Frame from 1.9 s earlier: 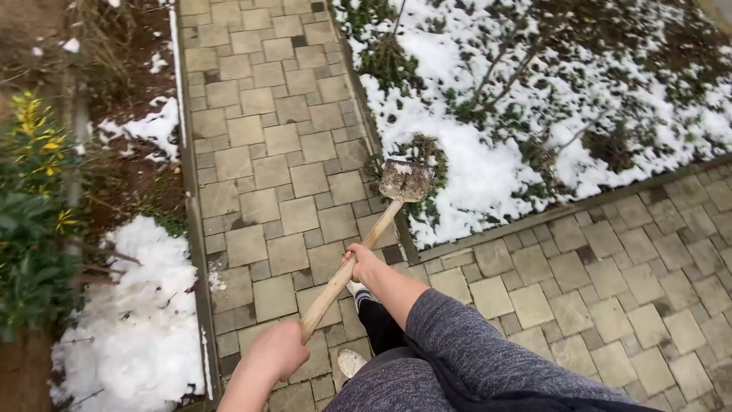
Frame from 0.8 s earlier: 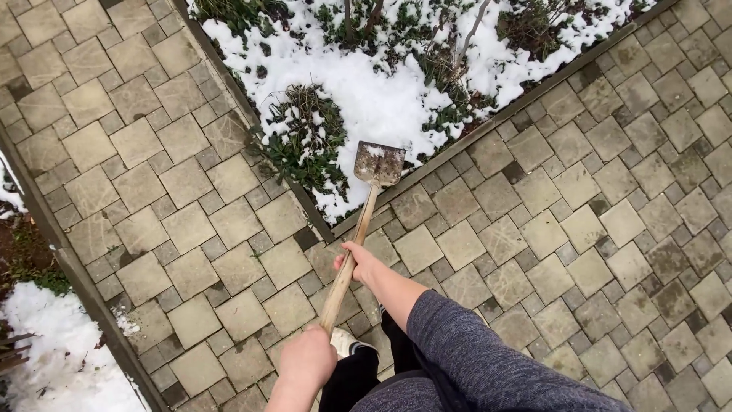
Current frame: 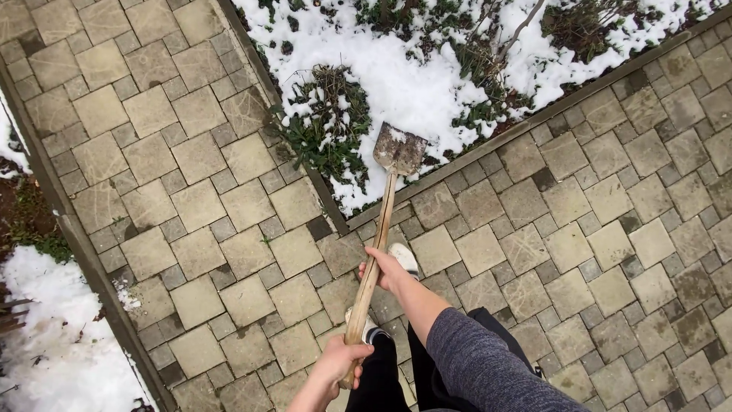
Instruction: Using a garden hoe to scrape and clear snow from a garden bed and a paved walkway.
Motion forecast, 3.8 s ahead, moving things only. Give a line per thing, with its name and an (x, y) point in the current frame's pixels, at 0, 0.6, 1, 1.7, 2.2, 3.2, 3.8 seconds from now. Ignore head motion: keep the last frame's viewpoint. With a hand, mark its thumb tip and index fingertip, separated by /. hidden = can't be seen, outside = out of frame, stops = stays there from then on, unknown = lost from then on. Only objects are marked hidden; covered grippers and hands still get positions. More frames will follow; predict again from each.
wooden-handled shovel: (381, 238) (386, 212) (397, 195) (340, 234) (190, 350) outside (176, 330)
left hand: (373, 349)/(360, 346) (376, 329)/(367, 326) (389, 304)/(383, 303) (314, 399)/(314, 393) outside outside outside
right hand: (364, 248)/(365, 256) (370, 233)/(374, 234) (384, 210)/(388, 212) (342, 249)/(345, 248) (228, 329)/(225, 331) outside/(61, 407) (186, 333)/(198, 328)

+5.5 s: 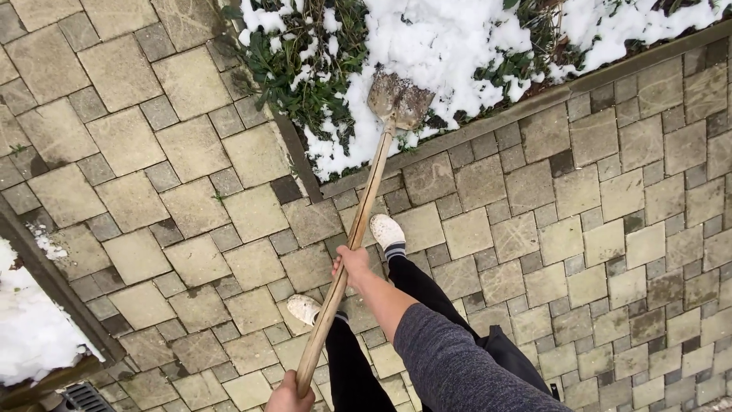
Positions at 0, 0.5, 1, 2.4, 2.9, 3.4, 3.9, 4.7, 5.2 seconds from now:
wooden-handled shovel: (359, 227) (404, 160) (401, 183) (240, 290) outside outside outside (233, 354) (309, 312)
left hand: (309, 389)/(298, 382) (363, 318)/(354, 314) unknown
right hand: (339, 249)/(344, 252) (381, 181)/(383, 185) (379, 208)/(381, 214) (248, 298)/(252, 301) (67, 398)/(77, 385) outside outside (233, 325)/(242, 322) (290, 314)/(291, 316)

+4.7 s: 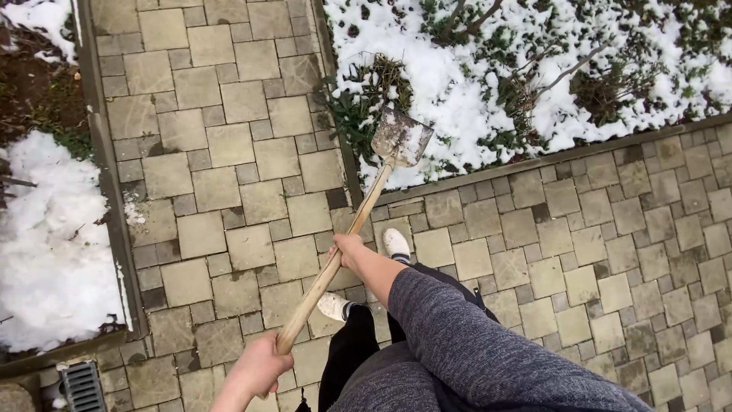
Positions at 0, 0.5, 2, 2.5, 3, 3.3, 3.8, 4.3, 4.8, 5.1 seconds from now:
wooden-handled shovel: (355, 227) (390, 230) (484, 202) (484, 184) (483, 168) (487, 144) (488, 134) (500, 139) (460, 170) (393, 211)
left hand: (287, 361)/(287, 354) (351, 338)/(340, 335) unknown
right hand: (332, 238)/(336, 240) (368, 243)/(369, 244) (478, 216)/(481, 220) (487, 207)/(489, 207) (485, 193)/(490, 191) (482, 169)/(488, 167) (479, 155)/(484, 154) (485, 170)/(492, 170) (435, 194)/(437, 192) (376, 219)/(378, 219)

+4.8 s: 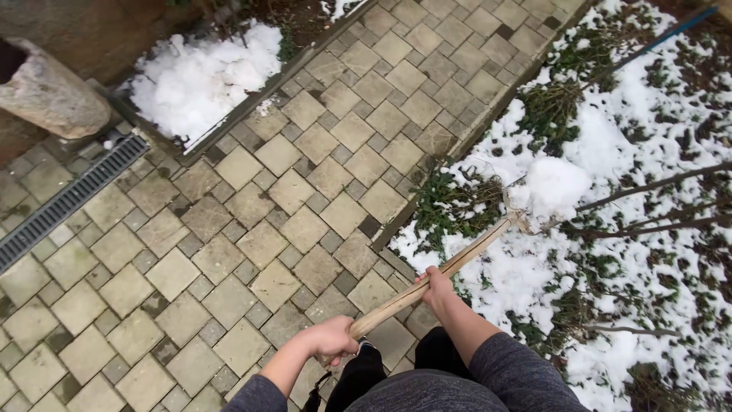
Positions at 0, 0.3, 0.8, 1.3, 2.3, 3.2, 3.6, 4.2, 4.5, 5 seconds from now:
wooden-handled shovel: (455, 263) (385, 234) (268, 158) (146, 93) (148, 78) (369, 153) (399, 193) (458, 262) (503, 343) outside
left hand: (353, 351)/(355, 341) (291, 324)/(300, 315) (204, 239)/(208, 236) (117, 155)/(115, 162) (42, 100)/(22, 98) (278, 108)/(278, 101) (341, 126)/(342, 122) (426, 198)/(424, 194) (473, 289)/(472, 282) (578, 380)/(576, 372)
right hand: (427, 271)/(429, 272) (373, 241)/(373, 241) (269, 181)/(268, 179) (162, 115)/(169, 116) (167, 100)/(173, 101) (373, 152)/(376, 162) (404, 196)/(403, 203) (455, 265)/(452, 269) (489, 326)/(487, 331) (568, 388)/(572, 391)

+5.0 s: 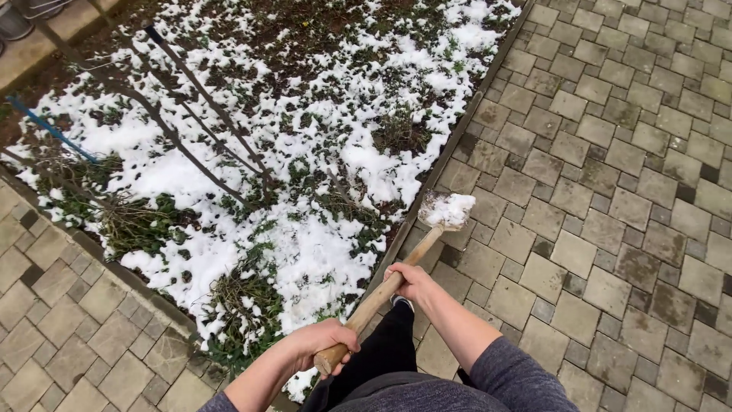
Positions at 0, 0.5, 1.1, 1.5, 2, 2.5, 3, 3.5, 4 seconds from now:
wooden-handled shovel: (401, 272) (420, 163) (448, 92) (460, 47) outside outside outside outside outside
left hand: (356, 350)/(349, 355) (388, 195)/(383, 197) (439, 100)/(433, 102) (464, 45)/(461, 47) outside outside outside outside unknown
right hand: (388, 271)/(390, 270) (409, 176)/(413, 180) (435, 108)/(438, 117) (444, 69)/(443, 76) outside outside outside outside outside

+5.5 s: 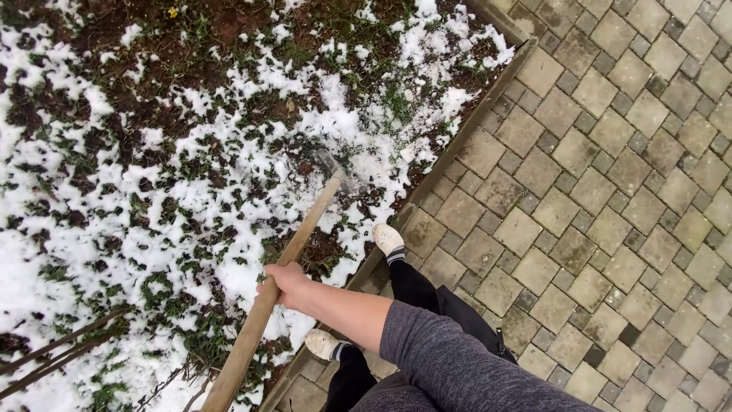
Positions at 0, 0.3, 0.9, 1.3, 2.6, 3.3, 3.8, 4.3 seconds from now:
wooden-handled shovel: (278, 272) (400, 171) (385, 179) (294, 272) (291, 247) (164, 411) (307, 285) (258, 287)
left hand: (256, 392)/(268, 370) (375, 264)/(375, 256) (376, 262)/(365, 261) (264, 398)/(259, 393) (280, 358)/(277, 353) outside (217, 380)/(229, 407) (110, 374)/outside
right hand: (266, 267)/(279, 267) (389, 159)/(397, 163) (379, 166)/(386, 171) (288, 250)/(304, 246) (291, 227)/(312, 221) (176, 358)/(193, 345) (333, 236)/(337, 236) (286, 246)/(297, 245)

